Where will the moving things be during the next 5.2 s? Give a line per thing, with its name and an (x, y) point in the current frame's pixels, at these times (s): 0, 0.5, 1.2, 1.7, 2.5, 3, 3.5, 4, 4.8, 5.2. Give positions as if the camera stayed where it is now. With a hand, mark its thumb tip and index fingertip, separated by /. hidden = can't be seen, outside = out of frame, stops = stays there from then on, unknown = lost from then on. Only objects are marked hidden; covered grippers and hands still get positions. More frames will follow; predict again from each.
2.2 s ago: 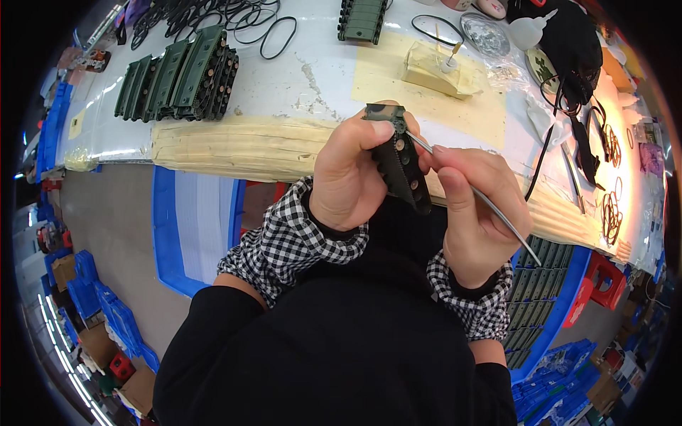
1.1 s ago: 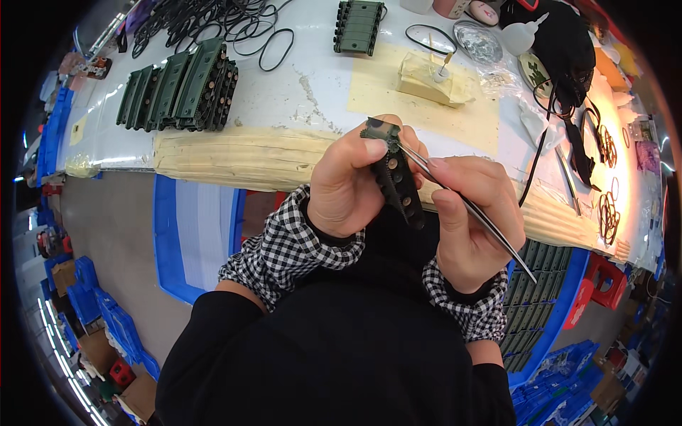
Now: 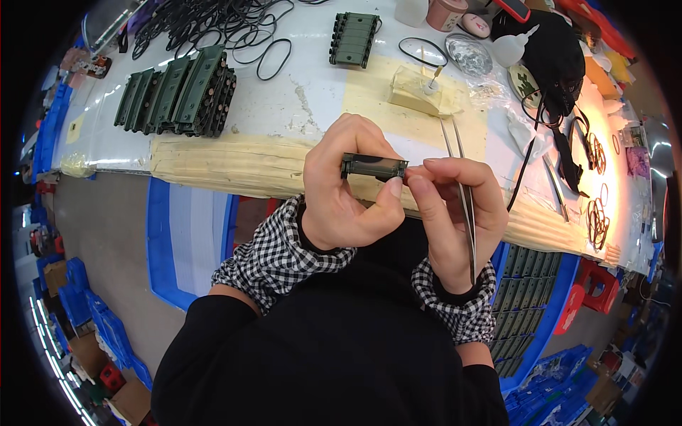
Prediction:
green toy tank chassis: (374, 167) (373, 168) (363, 157) (389, 189) (391, 169) (389, 154) (390, 158) (390, 158) (390, 159) (382, 152)
metal tweezers: (465, 197) (463, 198) (478, 191) (476, 197) (533, 169) (472, 121) (479, 138) (476, 137) (477, 137) (507, 137)
needle glue applicator with tan handle: (436, 75) (436, 75) (436, 75) (436, 75) (436, 75) (435, 76) (428, 105) (425, 104) (428, 105) (458, 90)
left hand: (390, 180)/(385, 163) (387, 180)/(387, 164) (383, 172)/(379, 153) (362, 142)/(391, 160) (374, 122)/(389, 140) (373, 112)/(388, 132) (367, 119)/(399, 125) (368, 119)/(395, 127) (366, 121)/(397, 121) (375, 127)/(388, 141)
right hand: (412, 186)/(426, 166) (408, 185)/(425, 170) (494, 210)/(461, 140) (430, 189)/(431, 161) (506, 137)/(491, 126) (441, 83)/(449, 76) (453, 98)/(441, 102) (450, 95)/(440, 101) (457, 98)/(444, 104) (480, 86)/(476, 91)

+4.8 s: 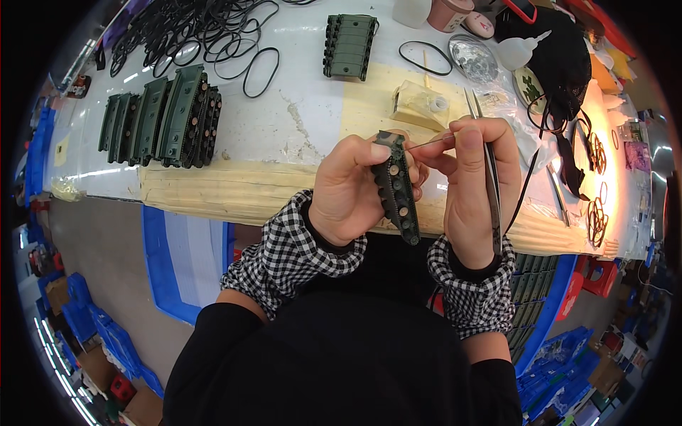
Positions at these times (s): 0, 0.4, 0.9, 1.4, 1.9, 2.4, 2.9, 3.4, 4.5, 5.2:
green toy tank chassis: (396, 187) (390, 187) (374, 170) (383, 178) (385, 179) (386, 179) (362, 164) (379, 185) (396, 207) (386, 194)
metal tweezers: (490, 170) (520, 166) (522, 191) (503, 203) (499, 205) (499, 207) (521, 166) (490, 187) (442, 265) (472, 243)
needle glue applicator with tan handle: (441, 137) (473, 116) (483, 131) (449, 176) (449, 178) (450, 178) (481, 101) (449, 94) stops
left hand: (370, 148)/(403, 144) (383, 163)/(395, 172) (397, 182)/(380, 168) (402, 196)/(389, 174) (402, 198)/(388, 172) (402, 199)/(389, 170) (379, 171)/(379, 156) (364, 145)/(377, 155) (378, 171)/(394, 187) (405, 213)/(395, 193)
right hand: (472, 127)/(456, 130) (495, 111)/(489, 113) (493, 126)/(497, 127) (474, 164)/(467, 160) (467, 166)/(466, 162) (462, 168)/(464, 163) (498, 95)/(502, 103) (445, 148)/(468, 136) (387, 261)/(414, 247) (424, 226)/(445, 218)

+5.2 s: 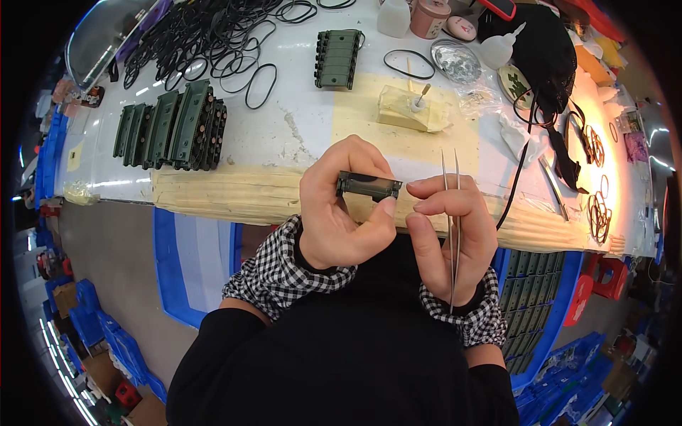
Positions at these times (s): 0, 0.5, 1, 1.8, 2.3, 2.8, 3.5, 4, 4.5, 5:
green toy tank chassis: (369, 186) (370, 187) (384, 197) (382, 188) (376, 203) (382, 201) (351, 225) (354, 221) (353, 213) (336, 213)
metal tweezers: (454, 230) (452, 227) (448, 257) (564, 263) hidden hidden (486, 200) (477, 201) (476, 201) (478, 192)
black rubber track loop: hidden hidden hidden hidden hidden (595, 144) (405, 190) (399, 193) (400, 193) (393, 181)
left hand: (388, 205)/(376, 185) (387, 205)/(377, 185) (351, 151)/(372, 160) (354, 147)/(362, 156) (349, 161)/(360, 167) (359, 159)/(366, 167) (327, 190)/(347, 197) (324, 175)/(344, 183) (327, 171)/(348, 183) (297, 168)/(332, 173)
right hand: (406, 215)/(425, 206) (406, 207)/(422, 198) (393, 252)/(421, 242) (572, 218)/(571, 173) (597, 150)/(601, 152) (600, 151)/(602, 152) (435, 170)/(429, 158) (433, 179)/(406, 177) (441, 184)/(424, 187) (439, 171)/(421, 183)

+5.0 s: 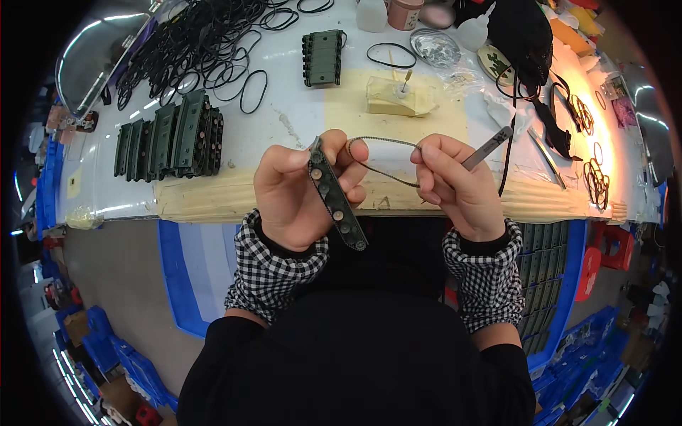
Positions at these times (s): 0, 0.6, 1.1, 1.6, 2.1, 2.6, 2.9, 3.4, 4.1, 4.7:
green toy tank chassis: (336, 196) (352, 185) (352, 193) (366, 223) (361, 204) (369, 200) (372, 166) (367, 174) (357, 165) (358, 165)
metal tweezers: (469, 164) (462, 163) (465, 164) (465, 164) (497, 201) (484, 192) (483, 181) (441, 170) (431, 160) (435, 163)
black rubber track loop: (386, 161) (397, 151) (405, 157) (408, 175) (411, 185) (423, 140) (432, 137) (376, 135) (363, 134) (365, 137)
left hand: (295, 157)/(328, 159) (310, 134)/(337, 138) (306, 142)/(333, 148) (320, 180)/(359, 185) (324, 158)/(353, 168) (354, 171)/(374, 177) (338, 134)/(374, 123) (387, 197)/(358, 130) (383, 184)/(338, 123) (384, 184)/(335, 121)
right hand: (429, 148)/(414, 162) (437, 138)/(417, 156) (435, 138)/(408, 156) (434, 145)/(403, 156) (454, 200)/(439, 195) (435, 163)/(443, 151) (441, 153)/(441, 148) (383, 153)/(383, 148) (377, 145)/(379, 142) (378, 147)/(385, 145)

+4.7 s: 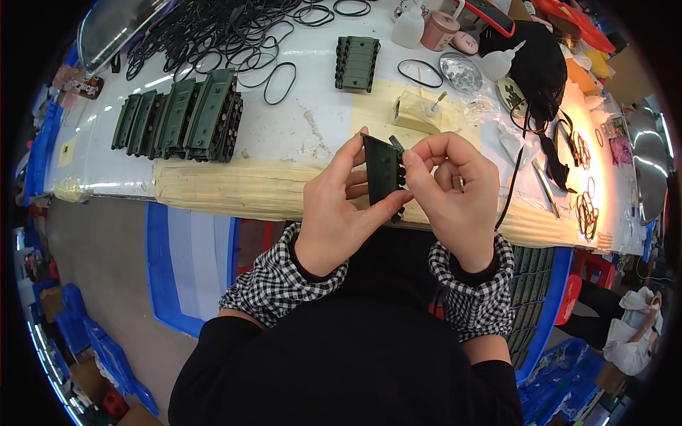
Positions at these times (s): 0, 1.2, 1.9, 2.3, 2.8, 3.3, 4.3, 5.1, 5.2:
green toy tank chassis: (383, 175) (378, 168) (394, 213) (396, 210) (394, 219) (388, 227) (385, 235) (394, 223) (393, 221)
metal tweezers: (460, 183) (421, 209) (467, 204) (469, 205) (457, 234) (462, 235) (451, 252) (449, 254) (443, 252)
black rubber track loop: (399, 149) (409, 156) (422, 197) (424, 196) (415, 208) (411, 216) (409, 226) (414, 222) (412, 221)
left hand: (406, 196)/(365, 128) (394, 188)/(364, 130) (399, 185)/(410, 173) (402, 180)/(412, 169) (404, 187)/(418, 180) (398, 202)/(409, 190) (399, 215)/(412, 196) (405, 199)/(415, 180) (405, 194)/(413, 175)
right hand: (410, 160)/(416, 160) (395, 189)/(408, 178) (412, 173)/(413, 156) (419, 168)/(415, 159) (421, 178)/(421, 168) (422, 188)/(422, 179) (420, 206)/(424, 197) (423, 200)/(424, 186) (420, 201)/(420, 185)

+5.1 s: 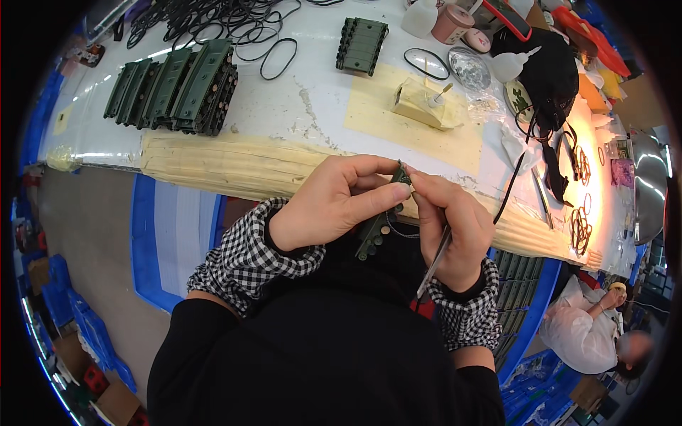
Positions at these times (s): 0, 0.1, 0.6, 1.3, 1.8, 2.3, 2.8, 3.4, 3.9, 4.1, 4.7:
green toy tank chassis: (383, 214) (382, 212) (389, 200) (360, 170) (368, 165) (370, 166) (372, 175) (371, 179) (365, 171) stops
metal tweezers: (439, 253) (432, 250) (438, 237) (402, 259) (411, 232) (392, 266) (429, 232) (421, 212) (434, 219) (423, 218) (417, 227)
black rubber track loop: (404, 215) (402, 214) (400, 203) (366, 173) (371, 167) (373, 168) (374, 177) (374, 181) (369, 173) stops
left hand: (397, 189)/(409, 172) (397, 185)/(408, 166) (398, 174)/(400, 156) (355, 133)/(357, 125) (365, 128)/(367, 118) (368, 127)/(370, 117) (369, 141)/(371, 126) (369, 147)/(373, 131) (362, 136)/(363, 117) (363, 135)/(364, 117) (358, 135)/(358, 114)
right hand: (416, 193)/(419, 177) (413, 194)/(415, 176) (412, 186)/(411, 163) (374, 217)/(376, 205) (377, 216)/(382, 206) (383, 222)/(381, 213) (394, 204)/(389, 204) (382, 204)/(380, 210) (386, 201)/(379, 197) (381, 201)/(374, 210) (373, 212)/(382, 204)

